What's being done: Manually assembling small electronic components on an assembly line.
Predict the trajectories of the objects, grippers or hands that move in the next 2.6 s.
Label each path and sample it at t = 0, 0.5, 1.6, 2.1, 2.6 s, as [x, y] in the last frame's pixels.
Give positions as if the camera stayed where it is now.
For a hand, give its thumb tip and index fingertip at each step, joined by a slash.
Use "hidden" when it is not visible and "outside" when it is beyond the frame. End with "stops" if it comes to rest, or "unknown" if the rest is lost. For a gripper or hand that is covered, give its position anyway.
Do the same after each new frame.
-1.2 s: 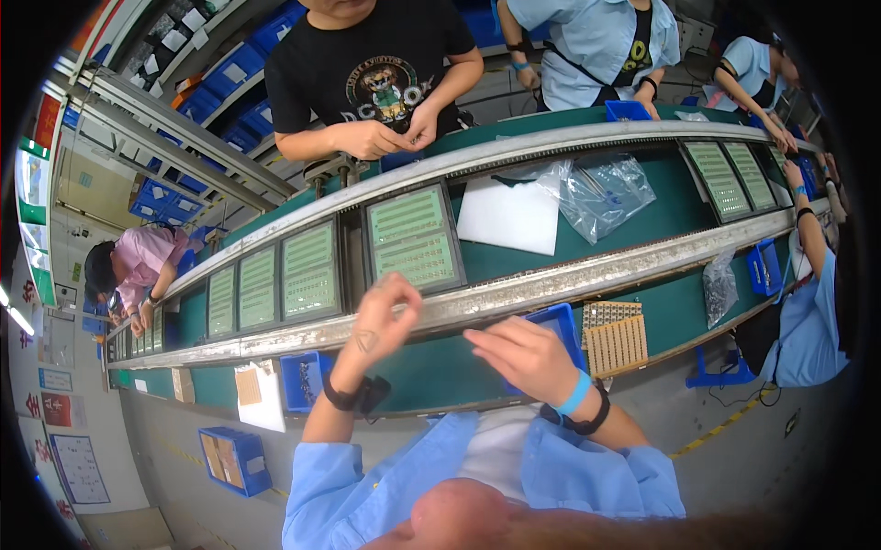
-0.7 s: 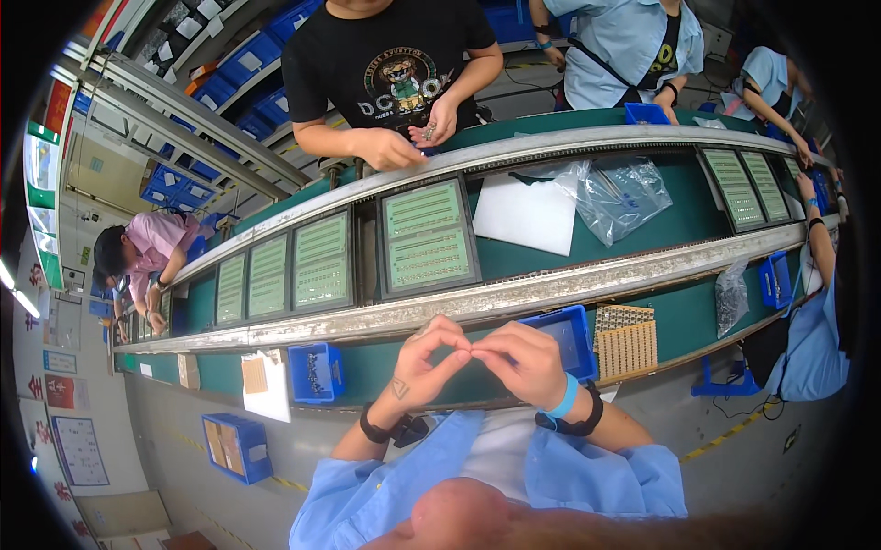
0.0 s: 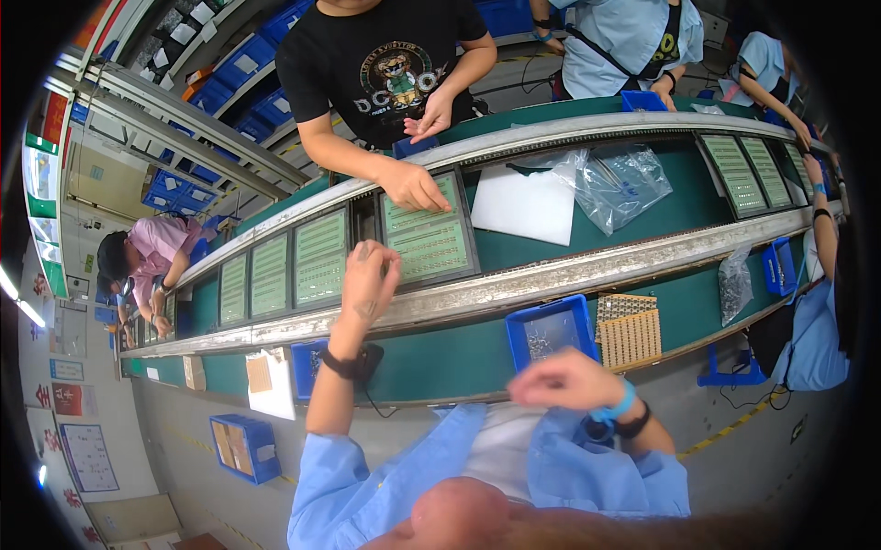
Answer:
right hand: [527, 392]/[514, 386] [596, 442]/[590, 445] [589, 432]/[587, 431] [600, 415]/[588, 416] [599, 437]/[591, 437]

